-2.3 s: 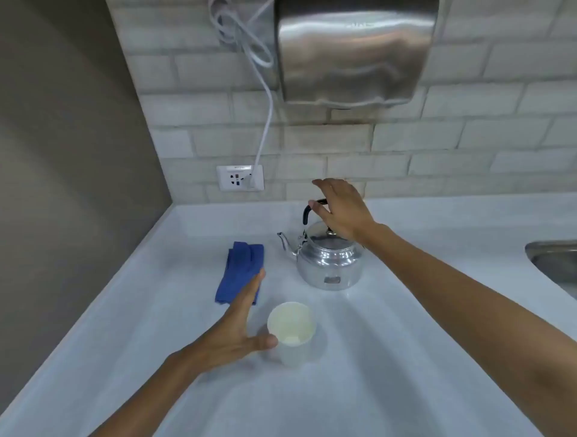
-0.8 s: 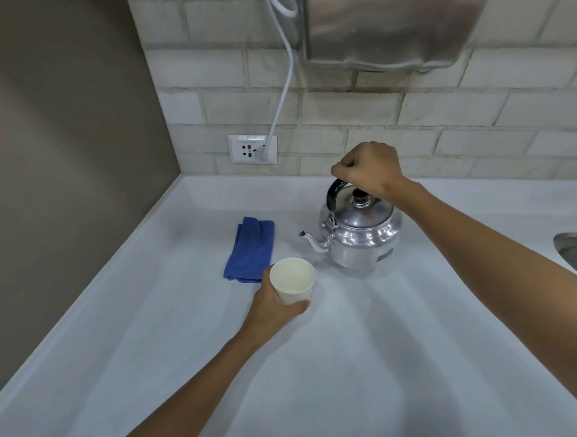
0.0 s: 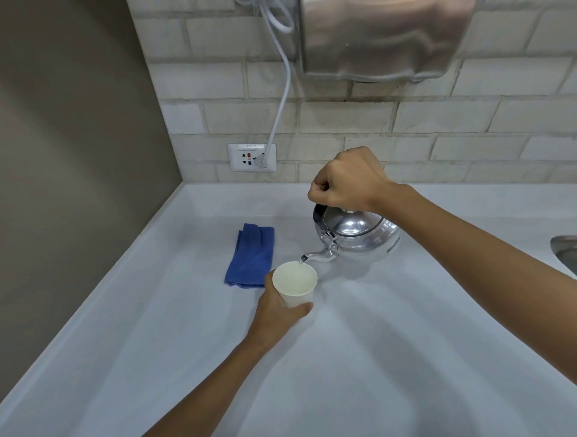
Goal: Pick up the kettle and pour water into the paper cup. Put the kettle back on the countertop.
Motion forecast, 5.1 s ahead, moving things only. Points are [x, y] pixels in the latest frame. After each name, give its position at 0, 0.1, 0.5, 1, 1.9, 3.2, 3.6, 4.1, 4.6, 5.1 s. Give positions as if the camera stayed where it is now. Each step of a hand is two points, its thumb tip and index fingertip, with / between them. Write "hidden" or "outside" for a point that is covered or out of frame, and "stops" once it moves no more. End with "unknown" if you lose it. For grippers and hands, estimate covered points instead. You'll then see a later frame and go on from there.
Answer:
silver metal kettle: [356, 230] [356, 229] [355, 230] [357, 229] [362, 226] [363, 221] [363, 222] [363, 226] [354, 236] [342, 227]
right hand: [325, 185]/[343, 183] [323, 186]/[341, 185] [321, 189]/[337, 191] [321, 189]/[337, 191] [320, 184]/[338, 189] [319, 179]/[338, 183] [321, 179]/[339, 183] [326, 180]/[346, 183] [338, 166]/[354, 180] [338, 168]/[342, 181]

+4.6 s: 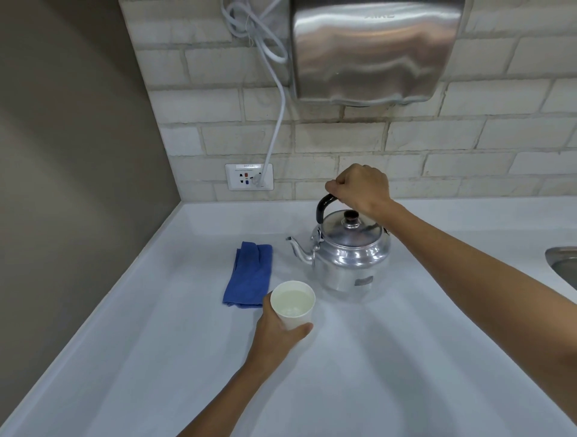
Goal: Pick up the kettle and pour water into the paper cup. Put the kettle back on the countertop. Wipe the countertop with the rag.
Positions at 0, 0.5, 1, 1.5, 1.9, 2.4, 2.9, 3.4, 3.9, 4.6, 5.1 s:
silver metal kettle: [351, 254] [339, 244] [338, 250] stops
blue folded rag: [249, 275] [249, 275] [249, 275] [249, 275] [252, 274] [256, 276] [268, 290] [224, 307] [210, 363] [246, 416] outside
left hand: [313, 325]/[280, 289] [314, 325]/[282, 291] [313, 325]/[281, 290] [292, 340]/[269, 290] [251, 269]/[244, 248] [270, 272]/[267, 259] [287, 301]/[288, 267] [240, 302]/[237, 281] [227, 353]/[220, 323] [267, 402]/[258, 391] [244, 342]/[242, 316]
right hand: [333, 185]/[349, 198] [334, 187]/[337, 199] [330, 191]/[336, 203] [329, 224]/[333, 211] [320, 310]/[327, 290] [318, 313]/[328, 288] [318, 314]/[328, 289] [318, 314]/[329, 290] [317, 314]/[329, 290] [318, 313]/[329, 290] [289, 396]/[286, 373]

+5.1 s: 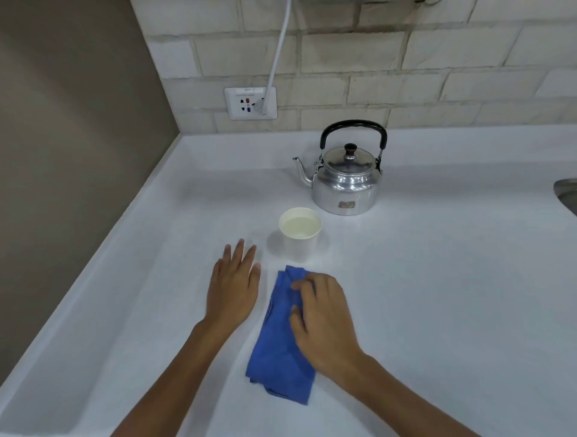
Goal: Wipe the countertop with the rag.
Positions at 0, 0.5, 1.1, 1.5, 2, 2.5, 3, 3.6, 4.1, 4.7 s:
blue folded rag: [287, 335] [344, 319] [375, 266] [357, 265] [372, 293] [309, 330] [305, 333] [250, 258] [250, 209] [263, 205]
left hand: [254, 263]/[251, 241] [249, 265]/[241, 242] [250, 265]/[241, 241] [249, 266]/[241, 242] [250, 265]/[241, 242] [265, 278]/[267, 264] [324, 314]/[320, 303] [266, 239]/[262, 219] [261, 193]/[257, 181] [279, 188]/[273, 171]
right hand: [298, 303]/[295, 286] [326, 318]/[332, 296] [355, 262]/[353, 232] [340, 262]/[331, 234] [351, 286]/[352, 256] [332, 271]/[336, 242] [355, 250]/[357, 228] stops

